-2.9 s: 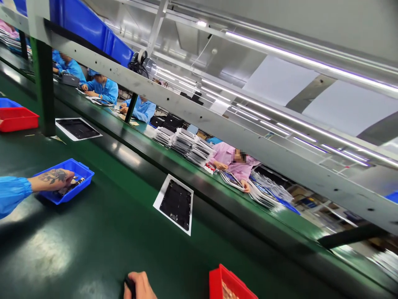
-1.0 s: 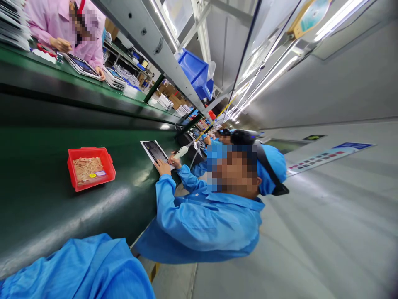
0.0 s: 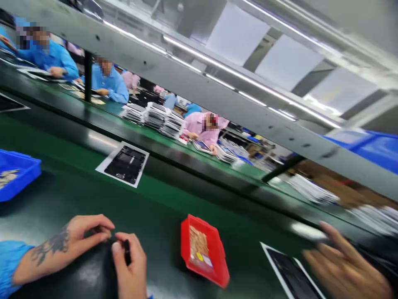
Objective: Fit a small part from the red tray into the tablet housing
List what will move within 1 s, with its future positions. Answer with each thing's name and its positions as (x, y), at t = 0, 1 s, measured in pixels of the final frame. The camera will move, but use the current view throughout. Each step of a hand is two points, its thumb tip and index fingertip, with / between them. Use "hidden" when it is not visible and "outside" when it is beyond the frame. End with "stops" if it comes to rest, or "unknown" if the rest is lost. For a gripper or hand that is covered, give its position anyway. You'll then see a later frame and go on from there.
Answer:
right hand: (114, 243)/(111, 235) (110, 244)/(110, 244)

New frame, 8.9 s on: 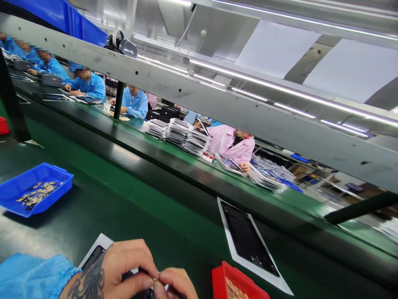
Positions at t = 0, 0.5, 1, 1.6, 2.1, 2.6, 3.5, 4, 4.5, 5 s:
black tweezers: hidden hidden outside outside outside outside (172, 296) (175, 294) outside outside
small flex cable part: (155, 279) (152, 283) (159, 279) (155, 282) (154, 295) (152, 263) (157, 263) (151, 296) (149, 273) (144, 285)
left hand: (154, 276)/(159, 280) (143, 265)/(146, 280) (157, 279)/(147, 280) (152, 276)/(150, 289) (147, 286)/outside (148, 249)/(140, 261) (152, 253)/(145, 269) outside (147, 274)/(138, 294) (135, 285)/(129, 297)

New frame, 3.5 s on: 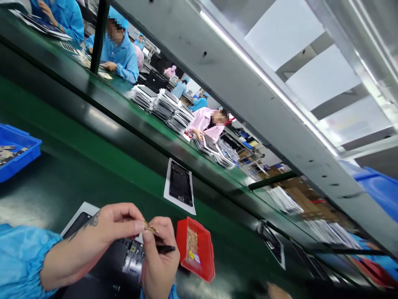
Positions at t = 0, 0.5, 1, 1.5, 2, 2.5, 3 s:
black tweezers: (163, 249) (164, 246) (150, 288) (148, 275) (151, 276) (164, 254) (162, 257)
small flex cable part: (150, 228) (144, 250) (141, 233) (135, 241) (135, 239) (143, 238) (141, 215)
left hand: (148, 222)/(139, 232) (143, 256)/(137, 256) (140, 235)/(131, 249) (127, 241)/(122, 250) (127, 239)/(124, 248) (138, 243)/(135, 242) (142, 207)/(134, 212)
right hand: (144, 227)/(143, 233) (142, 256)/(146, 256) (144, 248)/(139, 235) (141, 250)/(134, 248) (137, 245)/(132, 241) (144, 237)/(141, 249) (150, 245)/(147, 257)

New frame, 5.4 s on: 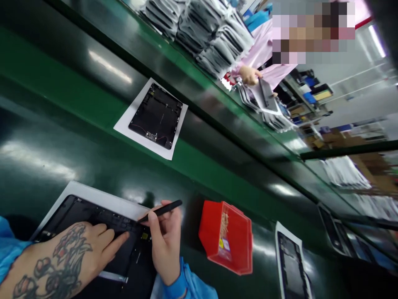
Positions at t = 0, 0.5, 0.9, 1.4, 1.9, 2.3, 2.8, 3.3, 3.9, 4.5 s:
black tweezers: (161, 211) (159, 214) (160, 214) (157, 220) (157, 227) (169, 229) (168, 229) (170, 236) (165, 240) (164, 242)
left hand: (106, 239)/(127, 232) (103, 241)/(126, 232) (105, 241)/(126, 231) (112, 240)/(130, 223) (111, 239)/(130, 221) (109, 238)/(130, 220) (107, 237)/(131, 220) (106, 238)/(130, 221) (110, 240)/(136, 223) (111, 241)/(132, 222)
right hand: (153, 209)/(159, 203) (148, 215)/(153, 207) (148, 214)/(154, 206) (143, 219)/(148, 213) (143, 230)/(151, 224) (159, 226)/(166, 223) (157, 226)/(165, 223) (158, 231)/(169, 228) (151, 236)/(164, 232) (150, 235)/(162, 233)

